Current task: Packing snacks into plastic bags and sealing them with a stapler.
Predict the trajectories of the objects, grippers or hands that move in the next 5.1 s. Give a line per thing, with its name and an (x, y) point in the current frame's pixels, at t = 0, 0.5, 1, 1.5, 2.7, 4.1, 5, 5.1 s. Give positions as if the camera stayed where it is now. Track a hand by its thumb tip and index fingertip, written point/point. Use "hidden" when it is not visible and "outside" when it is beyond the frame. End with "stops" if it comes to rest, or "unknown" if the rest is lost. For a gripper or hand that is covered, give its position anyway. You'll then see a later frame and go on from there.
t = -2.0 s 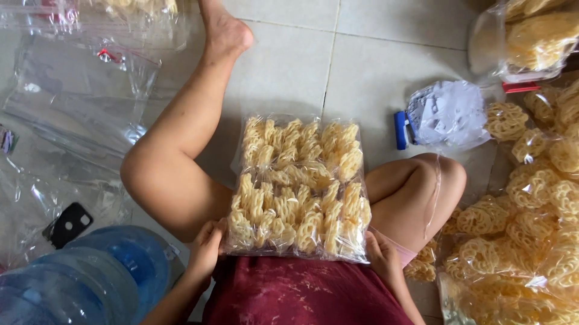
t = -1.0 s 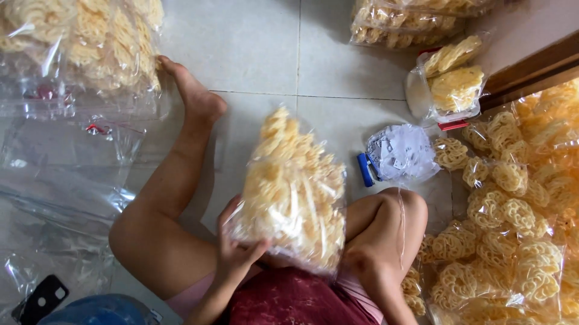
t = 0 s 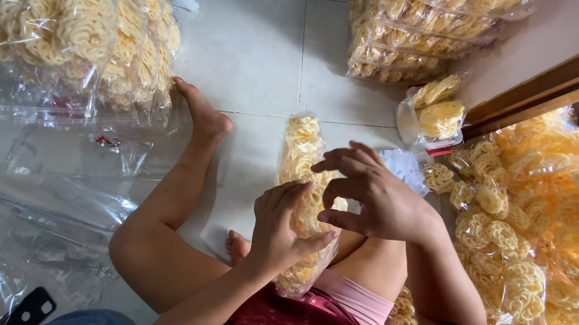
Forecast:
clear bag of yellow crackers: (305, 203) (303, 196) (313, 192) (306, 212) (303, 207) (316, 209) (326, 218) (327, 212)
thin plastic strip: (426, 237) (415, 224) (415, 224) (415, 224) (415, 224) (415, 224) hidden hidden
left hand: (333, 234)/(312, 184) (319, 214)/(311, 183) (310, 191)/(312, 192) (314, 192)/(316, 191) (323, 212)/(316, 181) (314, 209)/(315, 177) (319, 202)/(313, 201) (318, 196)/(314, 195)
right hand: (321, 223)/(329, 207) (337, 200)/(332, 189) (308, 210)/(308, 189) (316, 203)/(333, 201) (319, 209)/(321, 185) (325, 204)/(327, 193) (337, 198)/(339, 190) (372, 171)/(373, 169)

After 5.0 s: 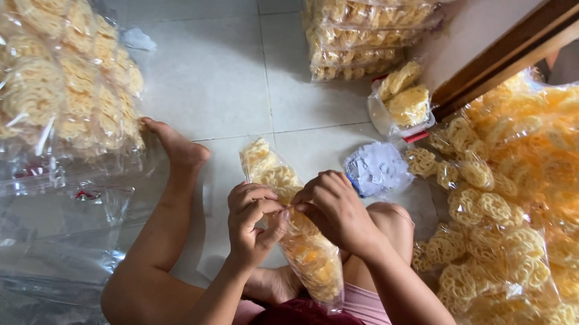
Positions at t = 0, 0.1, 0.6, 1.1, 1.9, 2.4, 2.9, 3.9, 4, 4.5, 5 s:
clear bag of yellow crackers: (297, 226) (297, 219) (294, 206) (304, 204) (293, 216) (297, 226) (301, 225) (261, 213) (261, 219) (251, 222) (252, 226)
blue stapler: (353, 185) (352, 184) (350, 180) (336, 183) (335, 188) (335, 183) (323, 184) (338, 185) (345, 191) stops
left hand: (287, 211)/(281, 211) (285, 206)/(281, 205) (272, 197)/(269, 194) (293, 207)/(288, 202) (302, 207)/(294, 204) (296, 206)/(292, 206) (316, 216)/(297, 201) (207, 166)/(208, 165) (200, 171)/(200, 169) (197, 181)/(196, 175) (196, 193)/(196, 185)
right hand: (304, 204)/(304, 196) (336, 170)/(337, 167) (351, 189)/(355, 177) (344, 188)/(348, 182) (324, 211)/(321, 170) (325, 211)/(321, 173) (309, 213)/(309, 186) (332, 190)/(339, 174) (328, 191)/(329, 171) (306, 224)/(273, 185) (267, 221)/(261, 185)

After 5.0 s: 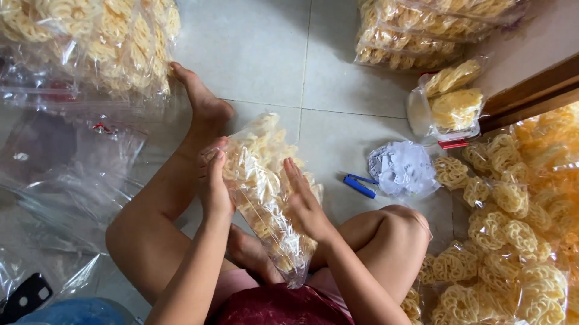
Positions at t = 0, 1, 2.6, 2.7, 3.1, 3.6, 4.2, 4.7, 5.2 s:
clear bag of yellow crackers: (270, 197) (293, 163) hidden hidden (239, 160) (306, 196) (308, 157) (302, 160) (309, 186)
left hand: (222, 151)/(223, 143) (231, 184)/(204, 171) unknown
right hand: (287, 194)/(286, 159) (290, 196)/(289, 173) (439, 254)/(428, 241) (422, 261)/(415, 248) (385, 260)/(397, 251) (412, 253)/(417, 245) (339, 207)/(349, 180) (321, 167)/(329, 141) (320, 140)/(322, 134)

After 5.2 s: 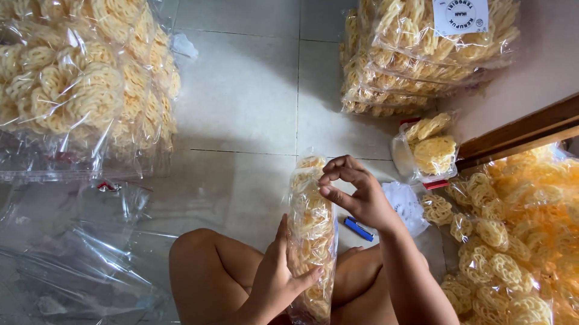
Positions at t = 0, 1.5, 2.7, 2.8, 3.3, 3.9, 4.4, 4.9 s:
clear bag of yellow crackers: (312, 237) (306, 249) (302, 250) (301, 250) (303, 248) (302, 233) stops
blue stapler: (359, 229) (359, 229) (359, 229) (359, 229) (359, 229) (359, 229) (359, 229) (354, 217)
left hand: (319, 271)/(285, 219) (331, 249)/(310, 207) (307, 242)/(307, 242) (304, 239)/(306, 237) (301, 237)/(293, 215) (310, 237)/(307, 229) (305, 229)/(306, 225) (293, 221)/(294, 217)
right hand: (320, 194)/(321, 186) (311, 224)/(313, 216) (308, 244)/(311, 235) (307, 242)/(308, 235) (309, 233)/(307, 230) (313, 228)/(312, 230) (323, 218)/(325, 221) (358, 223)/(362, 208)

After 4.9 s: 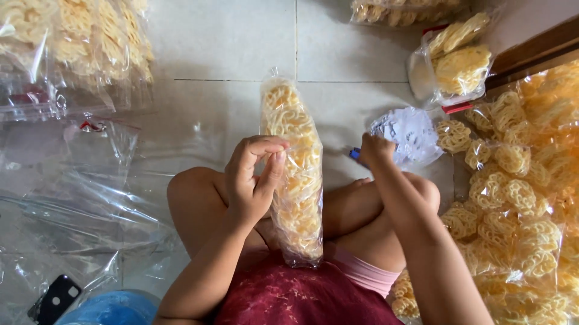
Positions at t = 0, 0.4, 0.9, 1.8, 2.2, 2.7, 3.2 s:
clear bag of yellow crackers: (294, 172) (290, 173) (289, 180) (290, 183) (292, 182) (269, 152) (286, 99)
blue stapler: (357, 155) (344, 143) (336, 143) (318, 139) (353, 107) (341, 167) (341, 167)
left hand: (280, 153)/(281, 149) (279, 152)/(279, 149) (284, 158)/(286, 155) (312, 172)/(290, 160) (307, 168)/(299, 152) (210, 136)/(213, 130) (234, 143)/(220, 130)
right hand: (361, 161)/(367, 146) (336, 147)/(353, 141) (333, 167)/(330, 114) (319, 161)/(312, 124) (353, 113)/(355, 101) (330, 146)/(337, 134) (341, 127)/(353, 116)

